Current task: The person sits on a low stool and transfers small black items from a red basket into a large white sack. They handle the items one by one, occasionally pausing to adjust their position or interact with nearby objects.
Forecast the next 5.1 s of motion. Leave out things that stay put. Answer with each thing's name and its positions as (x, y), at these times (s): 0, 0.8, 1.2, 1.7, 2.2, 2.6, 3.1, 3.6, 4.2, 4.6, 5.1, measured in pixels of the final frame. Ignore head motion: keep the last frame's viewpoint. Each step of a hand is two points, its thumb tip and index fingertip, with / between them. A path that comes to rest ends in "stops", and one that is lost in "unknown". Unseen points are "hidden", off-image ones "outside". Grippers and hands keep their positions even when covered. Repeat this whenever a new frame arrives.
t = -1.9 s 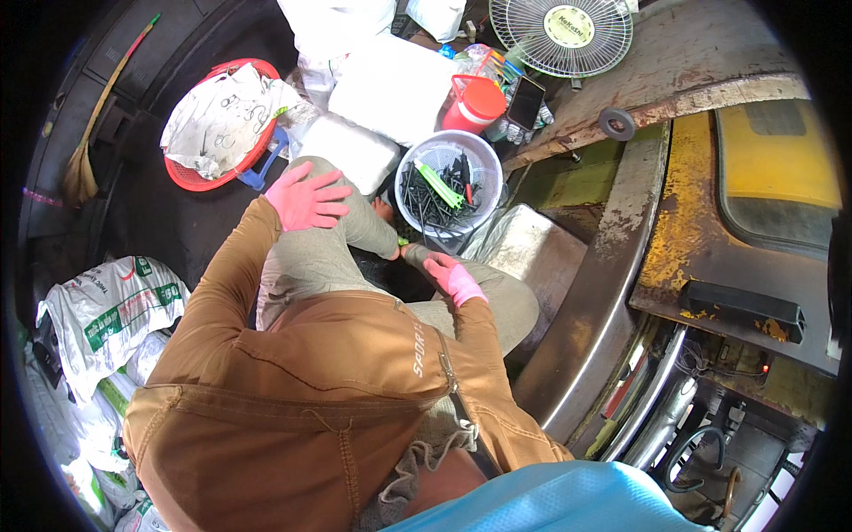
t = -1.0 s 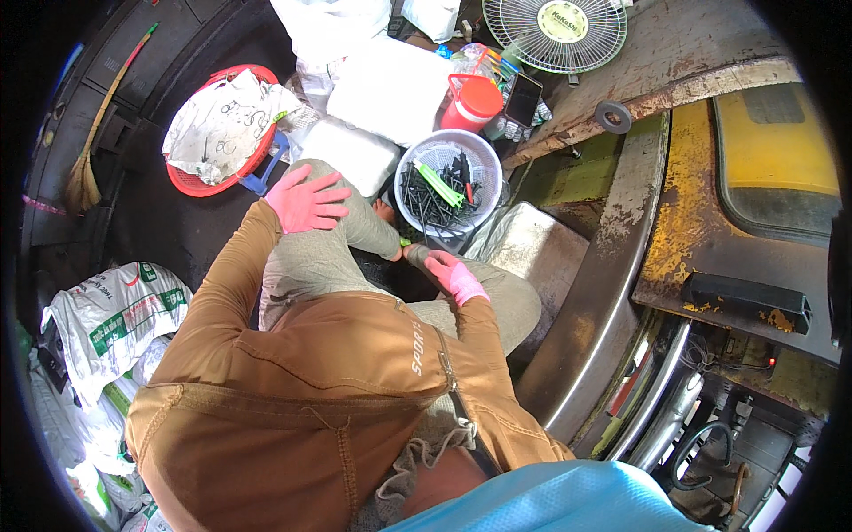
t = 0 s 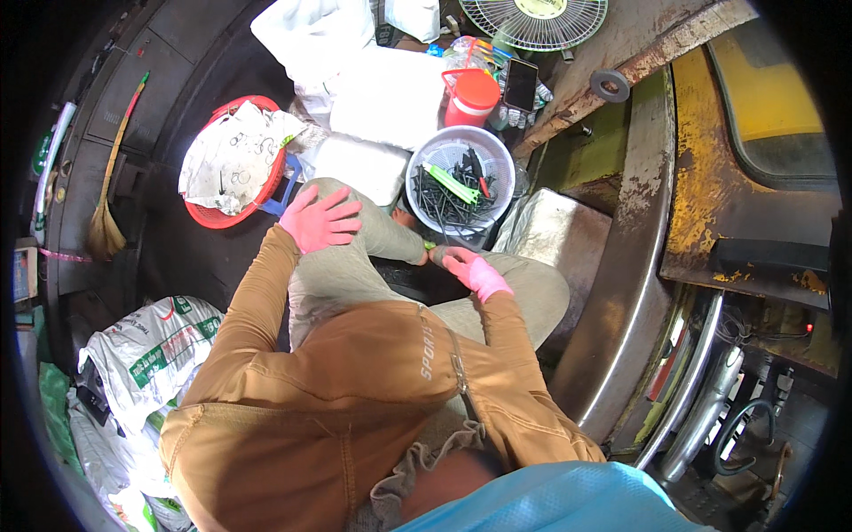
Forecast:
black smartphone: (520, 85) (520, 85) (520, 85) (520, 85) (519, 81) (526, 85) (512, 88) (514, 101) (509, 102) (503, 104) (531, 82)
left hand: (313, 187)/(348, 191) (325, 193)/(366, 201) (336, 189)/(384, 205) (339, 187)/(387, 205) (340, 190)/(387, 207) (345, 184)/(392, 197) (485, 98)/(493, 97) (499, 111)/(504, 111) (501, 109)/(508, 108) (504, 113)/(507, 112) (450, 182)/(462, 172)
right hand: (442, 260)/(443, 250) (428, 274)/(431, 262) (426, 279)/(429, 269) (496, 159)/(495, 157) (501, 98)/(549, 98) (509, 100)/(557, 95) (494, 123)/(549, 99) (495, 138)/(546, 113) (499, 139)/(532, 123) (499, 142)/(517, 127) (510, 95)/(537, 103)

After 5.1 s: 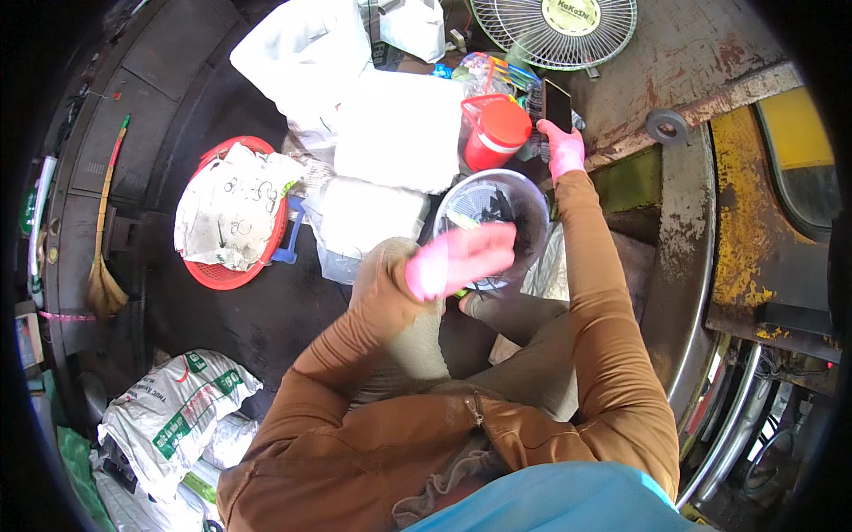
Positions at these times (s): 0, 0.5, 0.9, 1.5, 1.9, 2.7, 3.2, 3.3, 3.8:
left hand: (498, 256)/(506, 236) (465, 241)/(471, 230) (381, 272)/(378, 248) unknown
right hand: (534, 123)/(561, 127) (536, 151)/(568, 142) (578, 354)/(606, 339) (565, 352)/(601, 339) stops

